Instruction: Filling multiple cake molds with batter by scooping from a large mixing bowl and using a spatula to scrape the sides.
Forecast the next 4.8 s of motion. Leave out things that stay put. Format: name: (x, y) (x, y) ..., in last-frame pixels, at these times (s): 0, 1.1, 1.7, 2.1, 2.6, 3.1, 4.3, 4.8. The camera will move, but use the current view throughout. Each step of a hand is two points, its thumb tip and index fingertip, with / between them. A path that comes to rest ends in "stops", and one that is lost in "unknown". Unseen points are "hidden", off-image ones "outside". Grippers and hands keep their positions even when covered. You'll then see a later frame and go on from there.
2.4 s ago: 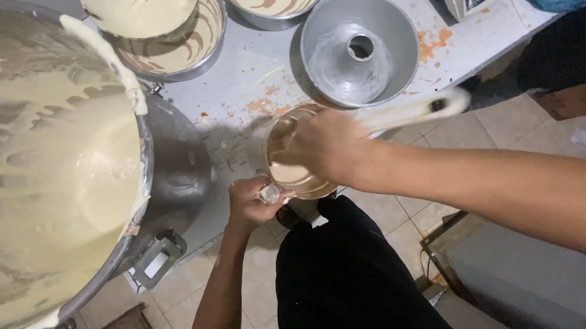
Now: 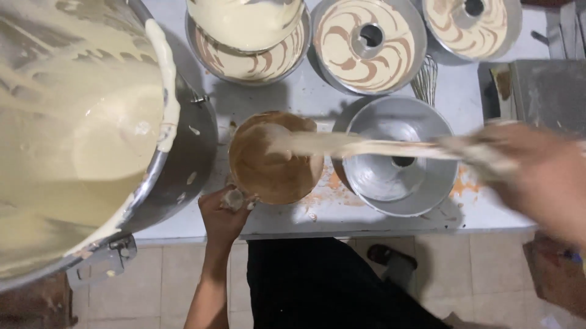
plastic jug of chocolate batter: (275, 158) (260, 167) (261, 180) stops
long white spatula: (385, 148) (460, 142) (444, 192) stops
batter-coated scooping bowl: (245, 20) (245, 20) (245, 20) (251, 5) outside hidden (125, 133) (81, 176)
left hand: (258, 196)/(243, 208) (223, 217)/(225, 205) (233, 231)/(235, 217) (203, 240)/(205, 236) (210, 263)/(210, 263) outside outside outside
right hand: (471, 156)/(457, 156) (471, 184)/(476, 168) (316, 67)/(306, 57) outside outside unknown

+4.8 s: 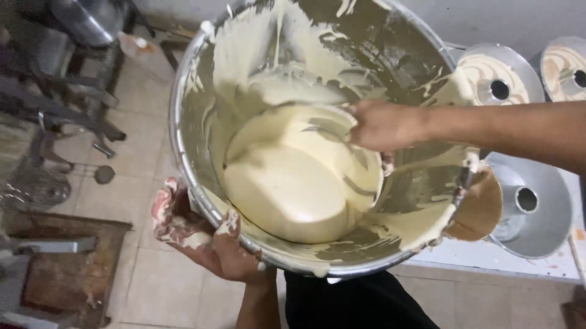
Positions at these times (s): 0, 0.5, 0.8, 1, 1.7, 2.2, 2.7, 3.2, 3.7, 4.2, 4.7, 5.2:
plastic jug of chocolate batter: (478, 206) (478, 206) (478, 206) (478, 206) (478, 206) (478, 206) (478, 206) (478, 206) (478, 206) (509, 191) (530, 197) (522, 189)
batter-coated scooping bowl: (302, 174) (277, 100) (369, 29) (423, 42) (492, 110) (559, 119) outside (573, 195) outside (563, 195) (538, 200) (542, 205)
round metal tube cake pan: (526, 203) (526, 203) (526, 203) (526, 203) (537, 195) (497, 199) stops
left hand: (228, 226)/(172, 195) (134, 261)/(126, 225) unknown
right hand: (355, 142)/(346, 118) (376, 130)/(371, 149) (476, 113)/(429, 109) (532, 100)/(467, 118) outside/(582, 143) outside outside outside outside outside/(576, 241) (560, 248)/(544, 243) (570, 254)/(555, 248)

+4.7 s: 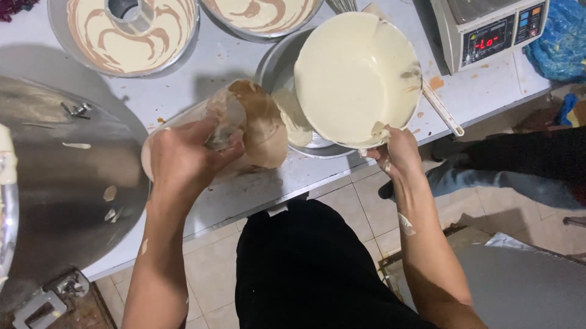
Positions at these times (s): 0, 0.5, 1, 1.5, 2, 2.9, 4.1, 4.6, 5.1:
plastic jug of chocolate batter: (229, 128) (213, 122) (252, 93) (243, 93) (257, 92) (255, 89) (267, 105) (245, 110) (238, 108)
batter-coated scooping bowl: (358, 80) (362, 85) (367, 102) (379, 105) (384, 101) (386, 106) (391, 102) (377, 85) (365, 87)
left hand: (241, 136)/(217, 133) (288, 140)/(265, 128) (314, 112)/(269, 103) (307, 107)/(280, 93) (315, 101)/(277, 97) (306, 109)/(270, 90) (245, 96)/(228, 111) (205, 111)/(192, 132) (192, 110)/(163, 130)
right hand: (385, 125)/(381, 123) (388, 129)/(386, 124) (385, 145)/(380, 147) (398, 147)/(389, 133) (405, 142)/(392, 130) (406, 145)/(395, 130) (411, 140)/(400, 127) (413, 111)/(408, 86) (400, 108)/(403, 79)

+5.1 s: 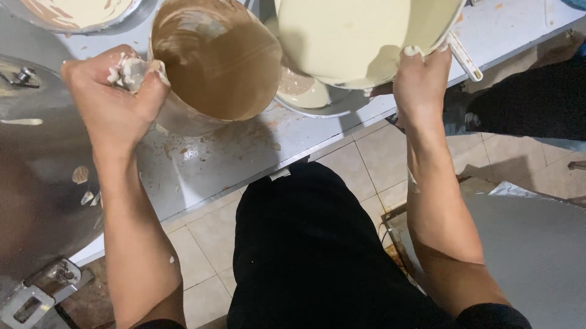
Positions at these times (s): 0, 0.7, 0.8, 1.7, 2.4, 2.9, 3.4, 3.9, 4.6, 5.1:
plastic jug of chocolate batter: (212, 64) (208, 67) (209, 65) (211, 63) (248, 56) (274, 46) (250, 47) (254, 38) (256, 35) (259, 31)
batter-coated scooping bowl: (368, 26) (370, 26) (370, 26) (374, 36) (400, 57) (396, 61) stops
left hand: (154, 69)/(121, 98) (151, 69)/(116, 100) (149, 71)/(115, 100) (152, 66)/(115, 96) (240, 46)/(216, 51) (281, 30)/(253, 41) (280, 39)/(244, 36) (292, 31)/(252, 29) (297, 32)/(255, 28) (298, 21)/(255, 18)
right hand: (412, 50)/(416, 10) (416, 52)/(413, 14) (417, 53)/(418, 16) (397, 80)/(383, 75) (420, 95)/(412, 80) (417, 98)/(410, 77) (422, 90)/(413, 76) (421, 90)/(413, 77) (422, 92)/(411, 79) (421, 92)/(410, 82)

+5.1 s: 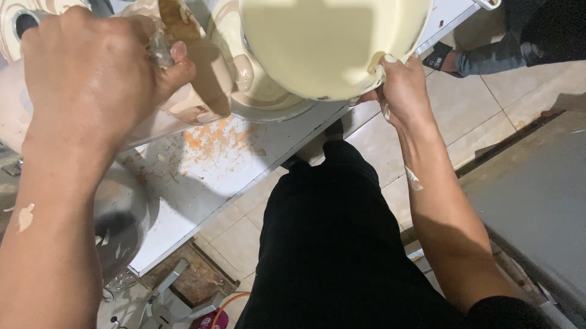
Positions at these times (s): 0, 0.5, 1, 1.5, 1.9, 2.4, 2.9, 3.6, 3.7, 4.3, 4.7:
plastic jug of chocolate batter: (142, 73) (142, 73) (168, 82) (145, 99) (135, 108) (134, 112) (139, 111) (128, 116) (124, 116) (151, 96) (141, 82)
batter-coated scooping bowl: (336, 32) (337, 32) (335, 27) (295, 25) (257, 39) (249, 42) (249, 42) (269, 32) (283, 23) (327, 37) (329, 44)
left hand: (184, 44)/(131, 64) (178, 43)/(126, 63) (127, 77)/(105, 110) (91, 110)/(79, 144) (87, 122)/(69, 160) (81, 123)/(63, 158) (89, 127)/(75, 154) (79, 128)/(60, 164) (76, 128)/(56, 165) (131, 77)/(112, 102) (193, 53)/(144, 78)
right hand: (376, 61)/(364, 50) (378, 62)/(365, 41) (380, 61)/(369, 36) (347, 44)/outside (306, 34)/(281, 1) (297, 32)/(276, 3) (295, 30)/outside (317, 24)/(302, 8) (321, 44)/(314, 20) (361, 75)/(347, 65) (372, 77)/(358, 53)

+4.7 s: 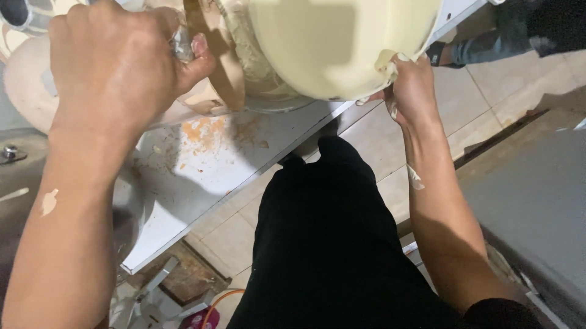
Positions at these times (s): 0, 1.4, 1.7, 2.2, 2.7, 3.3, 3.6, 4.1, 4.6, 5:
plastic jug of chocolate batter: (151, 64) (177, 48) (175, 47) (187, 46) (156, 80) (135, 96) (137, 97) (135, 102) stops
batter-coated scooping bowl: (344, 32) (346, 33) (347, 34) (348, 32) (319, 10) (281, 24) (271, 25) (266, 22) (267, 18) (276, 15)
left hand: (206, 35)/(154, 60) (222, 28)/(167, 43) (217, 25)/(161, 36) (189, 22)/(150, 40) (98, 95)/(79, 125) (80, 108)/(62, 145) (79, 104)/(66, 143) (81, 113)/(67, 152) (80, 116)/(67, 154) (83, 111)/(73, 153)
right hand: (387, 66)/(373, 42) (394, 59)/(376, 47) (396, 61)/(379, 39) (396, 57)/(381, 39) (378, 25)/outside (328, 22)/outside (325, 21)/outside (326, 13)/outside (322, 9)/outside (332, 11)/outside

